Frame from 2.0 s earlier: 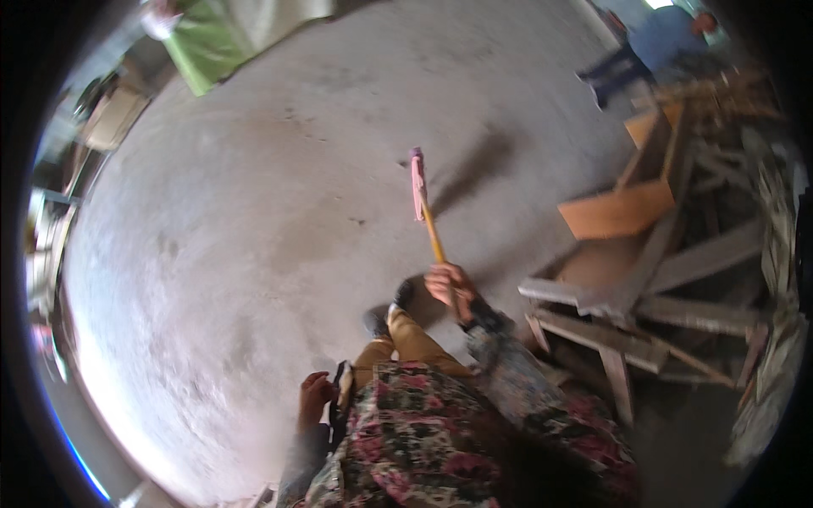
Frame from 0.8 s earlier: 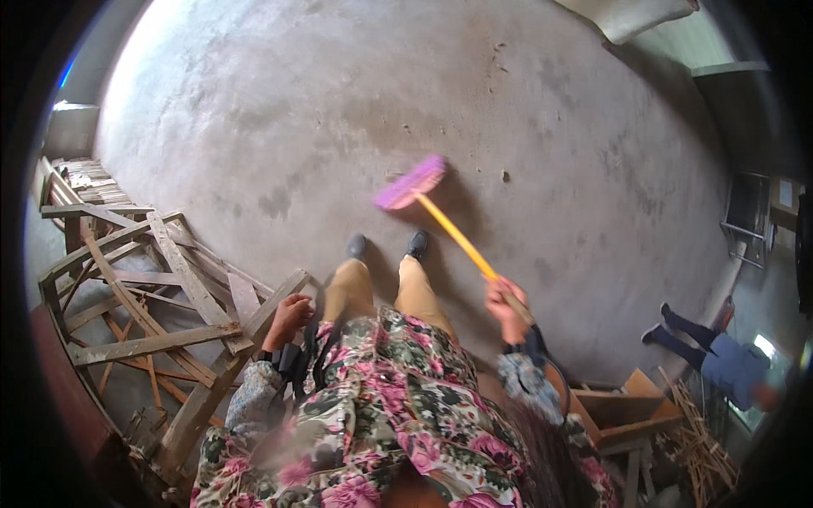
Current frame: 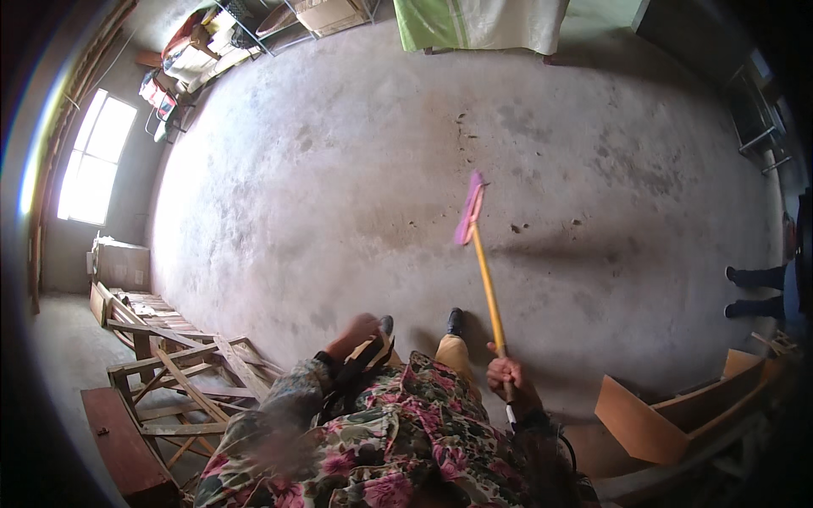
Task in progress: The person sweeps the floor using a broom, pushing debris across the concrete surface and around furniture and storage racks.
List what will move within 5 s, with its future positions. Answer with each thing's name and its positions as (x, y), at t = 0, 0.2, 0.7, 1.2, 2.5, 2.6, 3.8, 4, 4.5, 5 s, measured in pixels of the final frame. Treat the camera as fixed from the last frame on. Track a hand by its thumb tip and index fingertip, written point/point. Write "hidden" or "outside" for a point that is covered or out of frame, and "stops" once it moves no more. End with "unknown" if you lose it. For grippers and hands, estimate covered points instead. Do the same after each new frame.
pink broom with yellow handle: (481, 260) (402, 254) (336, 236) (424, 193) (423, 163) (413, 168) (333, 180) (343, 168) (450, 88) (383, 100)
left hand: (382, 327)/(381, 328) (415, 304)/(421, 311) (371, 257)/(374, 263) (475, 228)/(472, 232) (456, 227)/(457, 232) (449, 232)/(450, 237) (374, 203)/(374, 204) (388, 191)/(387, 193) (476, 119)/(477, 124) (421, 128)/(420, 130)
right hand: (505, 357)/(492, 349) (454, 349)/(460, 353) (360, 267)/(365, 270) (447, 227)/(445, 229) (432, 242)/(438, 243) (425, 243)/(433, 244) (360, 192)/(368, 188) (373, 172)/(381, 169) (445, 120)/(448, 120) (410, 111)/(419, 109)

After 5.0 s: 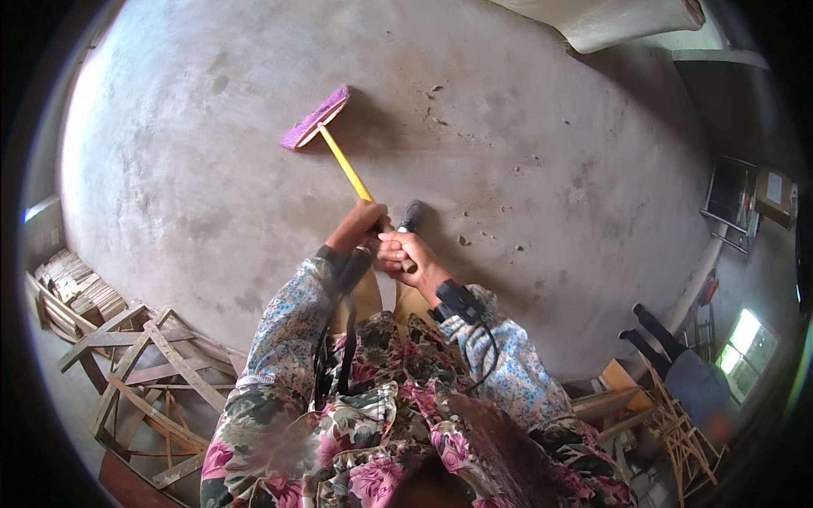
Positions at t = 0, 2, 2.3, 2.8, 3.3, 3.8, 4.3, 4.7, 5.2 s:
pink broom with yellow handle: (340, 157) outside (489, 36) outside (535, 23) (606, 63) outside (573, 75) (630, 94)
left hand: (394, 215)/(392, 221) (423, 54)/(421, 56) (511, 114)/(509, 114) (459, 21)/(459, 31) (402, 66)/(404, 72) (413, 64)/(414, 71) (412, 66)/(410, 74) (429, 70)/(425, 78) (454, 40)/(449, 45)
right hand: (390, 238)/(406, 246) (433, 23)/(447, 33) (513, 90)/(513, 89) (461, 21)/(467, 29) (568, 84)/(572, 93) (602, 135)/(600, 132) (463, 27)/(466, 36) (598, 134)/(600, 139) (623, 126)/(619, 123)

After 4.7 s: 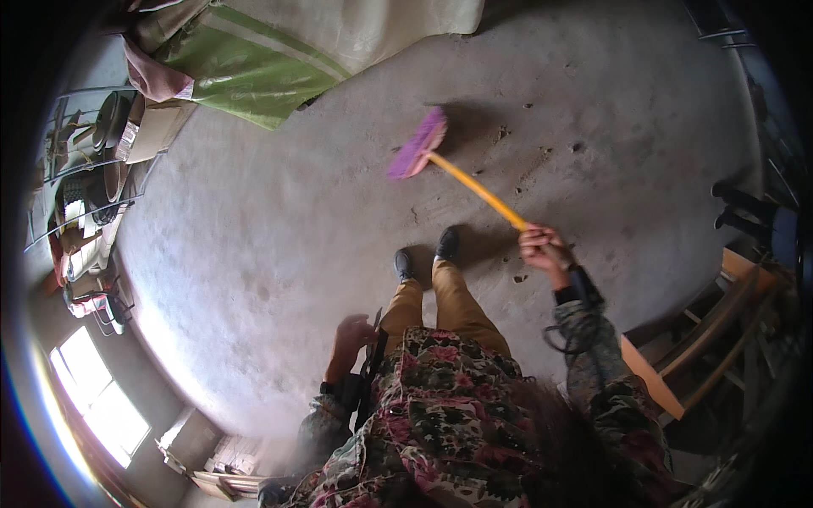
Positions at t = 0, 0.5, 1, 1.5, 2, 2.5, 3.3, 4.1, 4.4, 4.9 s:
pink broom with yellow handle: (465, 179) (527, 160) (418, 95) (562, 34) (576, 163) (411, 314) (557, 146) (494, 131) (602, 96) (512, 120)
left hand: (364, 324)/(369, 321) (355, 293)/(358, 286) (335, 201)/(337, 199) (348, 123)/(353, 123) (447, 139)/(449, 145) (370, 307)/(373, 307) (527, 50)/(534, 64) (534, 54)/(520, 58) (591, 34)/(586, 29) (535, 25)/(523, 11)
right hand: (530, 221)/(534, 228) (538, 229)/(534, 218) (473, 127)/(479, 131) (565, 88)/(563, 86) (502, 236)/(500, 239) (381, 297)/(373, 292) (531, 95)/(527, 93) (471, 98)/(467, 98) (580, 64)/(576, 59) (494, 63)/(494, 66)

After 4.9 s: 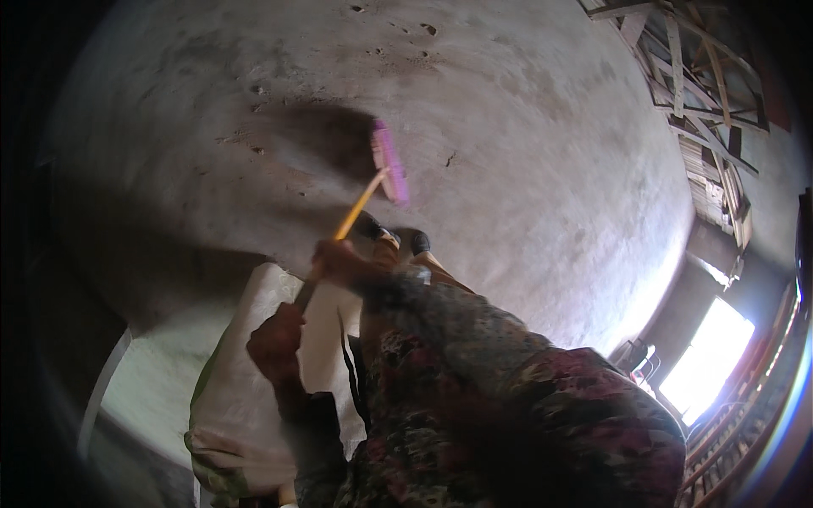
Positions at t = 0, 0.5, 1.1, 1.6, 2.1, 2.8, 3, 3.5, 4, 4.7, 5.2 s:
pink broom with yellow handle: (358, 207) (297, 150) (481, 73) outside (494, 23) outside (558, 67) (482, 66) outside (344, 47) (417, 43)
left hand: (288, 318)/(288, 336) (378, 339)/(355, 366) (453, 89)/(450, 98) outside (418, 4)/(413, 0) (356, 20)/(356, 28) (389, 46)/(390, 54) (389, 76)/(389, 87) (332, 114)/(338, 121) (283, 188)/(291, 190) (263, 204)/(271, 201)
right hand: (314, 261)/(316, 258) (279, 208)/(285, 212) (429, 130)/(432, 131) (315, 10)/(313, 19) (450, 31)/(452, 33) (469, 26)/(464, 28) (544, 84)/(539, 91) (427, 72)/(426, 77) (404, 33)/(401, 38) (301, 88)/(302, 93) (409, 93)/(406, 98)

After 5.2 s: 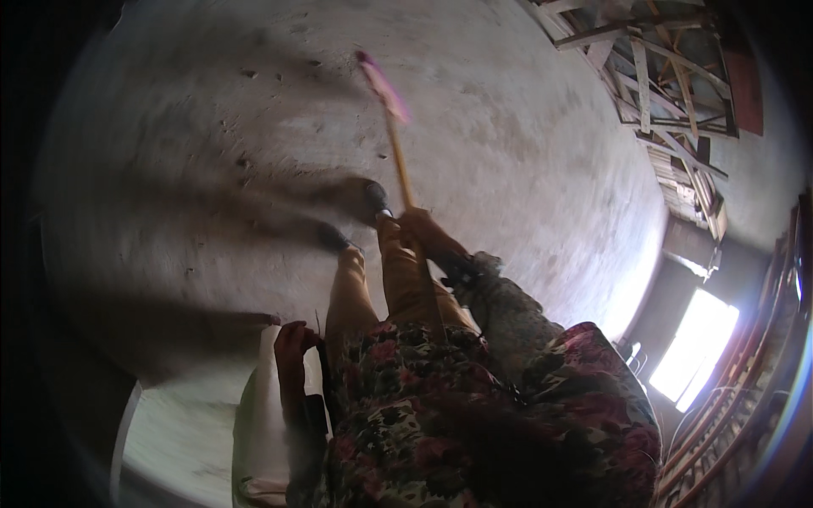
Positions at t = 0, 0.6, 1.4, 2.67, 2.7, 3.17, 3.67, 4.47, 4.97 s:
pink broom with yellow handle: (400, 165) (259, 210) (411, 77) (363, 38) (347, 43) outside (406, 38) (209, 56) (256, 235)
left hand: (300, 329)/(305, 324) (284, 349)/(287, 343) (262, 276)/(267, 273) (262, 164)/(269, 169) (263, 165)/(269, 171) (253, 155)/(260, 157) (271, 166)/(277, 169) (310, 226)/(315, 223) (391, 254)/(389, 247)
right hand: (397, 219)/(395, 222) (230, 244)/(233, 252) (386, 93)/(387, 100) (321, 76)/(321, 76) (299, 85)/(297, 85) (275, 22)/(281, 29) (374, 64)/(379, 69) (246, 73)/(259, 66) (325, 159)/(333, 153)

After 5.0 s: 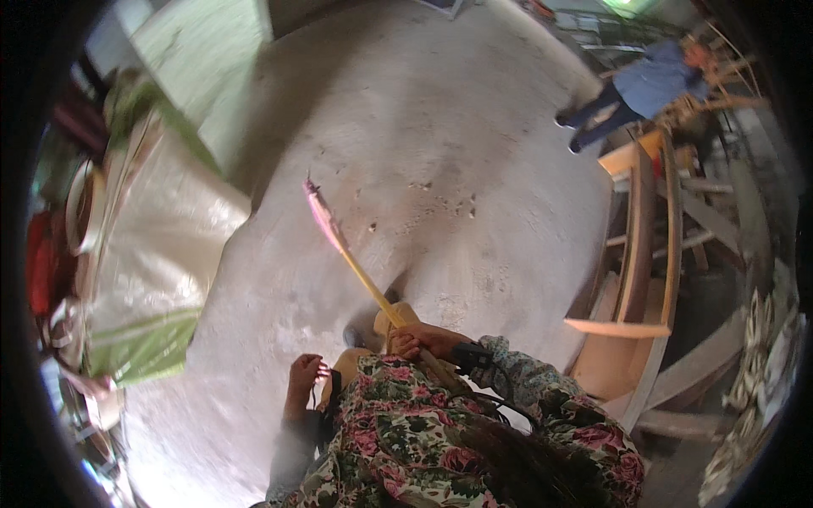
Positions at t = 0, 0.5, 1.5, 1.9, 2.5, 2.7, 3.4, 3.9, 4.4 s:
pink broom with yellow handle: (360, 273) (305, 277) (321, 193) (274, 219) (326, 119) (268, 137) (330, 51) (234, 102) (305, 39)
left hand: (318, 359)/(321, 358) (335, 377)/(338, 377) (332, 302)/(333, 302) (284, 297)/(289, 299) (264, 259)/(271, 262) (258, 247)/(263, 250) (260, 172)/(265, 175) (233, 164)/(237, 167) (217, 160)/(221, 160)
right hand: (399, 331)/(402, 336) (329, 275)/(321, 280) (400, 197)/(389, 189) (335, 197)/(326, 197) (395, 102)/(386, 98) (331, 114)/(321, 112) (377, 35)/(372, 34) (283, 86)/(272, 86) (348, 19)/(341, 19)

